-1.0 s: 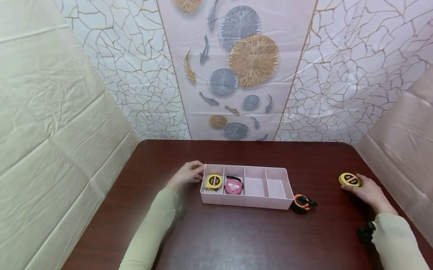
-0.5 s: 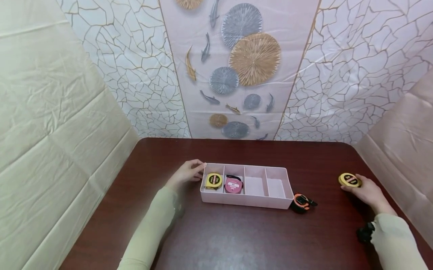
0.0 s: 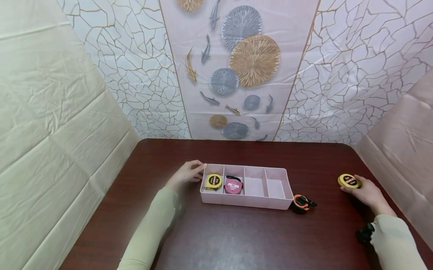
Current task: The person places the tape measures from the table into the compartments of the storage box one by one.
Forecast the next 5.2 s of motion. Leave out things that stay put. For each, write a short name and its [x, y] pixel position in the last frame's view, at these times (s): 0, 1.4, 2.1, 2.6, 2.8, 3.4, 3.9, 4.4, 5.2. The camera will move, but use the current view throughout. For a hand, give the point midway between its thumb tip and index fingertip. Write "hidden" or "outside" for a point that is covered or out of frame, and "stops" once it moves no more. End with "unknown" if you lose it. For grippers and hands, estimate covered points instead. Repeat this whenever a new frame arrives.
yellow tape measure: [349, 181] [349, 182] [351, 183] [353, 181] [355, 178] [364, 168] [372, 158] [383, 150] [396, 128]
right hand: [353, 179] [352, 179] [354, 180] [356, 177] [359, 175] [367, 166] [375, 156] [385, 149] [395, 128]

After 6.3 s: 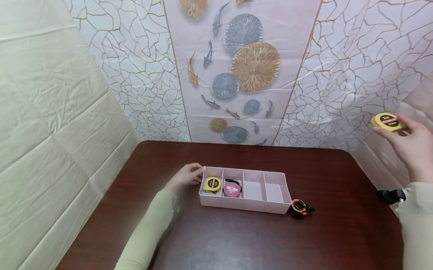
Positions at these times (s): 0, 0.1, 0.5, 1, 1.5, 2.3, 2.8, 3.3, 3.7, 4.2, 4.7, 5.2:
yellow tape measure: [388, 121] [385, 121] [371, 118] [350, 113] [335, 110] [308, 105] [298, 99] [289, 94] [283, 96] [277, 100] [271, 109] [262, 125]
right hand: [389, 122] [386, 122] [372, 118] [352, 112] [338, 109] [311, 104] [300, 99] [292, 96] [286, 97] [280, 100] [274, 109] [265, 125]

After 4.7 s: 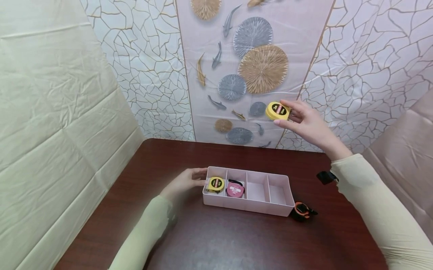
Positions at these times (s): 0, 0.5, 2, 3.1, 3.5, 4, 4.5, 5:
yellow tape measure: [278, 111] [268, 127] [259, 155] [256, 168] [256, 172] [255, 174] [253, 177] [254, 178]
right hand: [281, 111] [271, 127] [262, 156] [260, 170] [260, 173] [259, 175] [257, 177] [258, 179]

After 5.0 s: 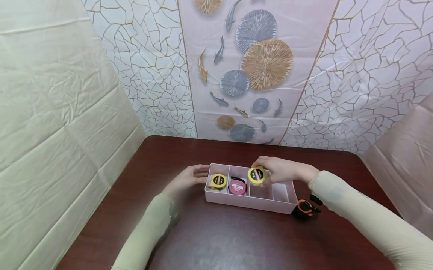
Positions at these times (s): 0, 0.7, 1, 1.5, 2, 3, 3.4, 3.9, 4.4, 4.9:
yellow tape measure: [256, 175] [255, 179] [254, 180] [255, 180] [258, 180] [260, 181] [262, 188] [258, 189] stops

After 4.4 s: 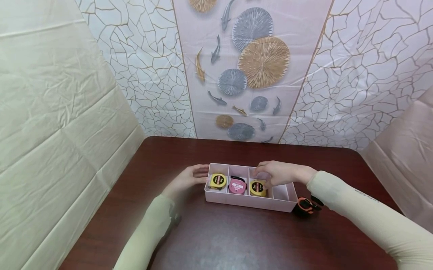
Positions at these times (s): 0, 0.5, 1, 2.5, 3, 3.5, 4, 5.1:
right hand: [263, 181] [266, 177] [268, 173] [287, 176] [291, 182] [297, 187] [297, 193] [300, 204]

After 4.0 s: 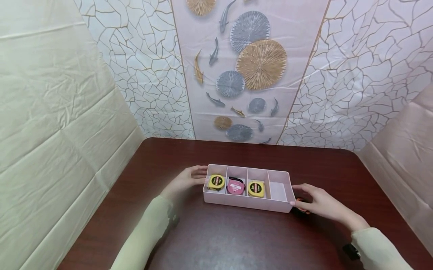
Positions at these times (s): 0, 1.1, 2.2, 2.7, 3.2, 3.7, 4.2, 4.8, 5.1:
black and orange tape measure: [302, 205] [303, 206] [304, 206] [306, 204] [309, 193] [317, 180] [324, 166] [332, 155] [329, 152]
right hand: [294, 193] [298, 204] [301, 203] [303, 200] [306, 190] [313, 177] [321, 164] [329, 153] [326, 150]

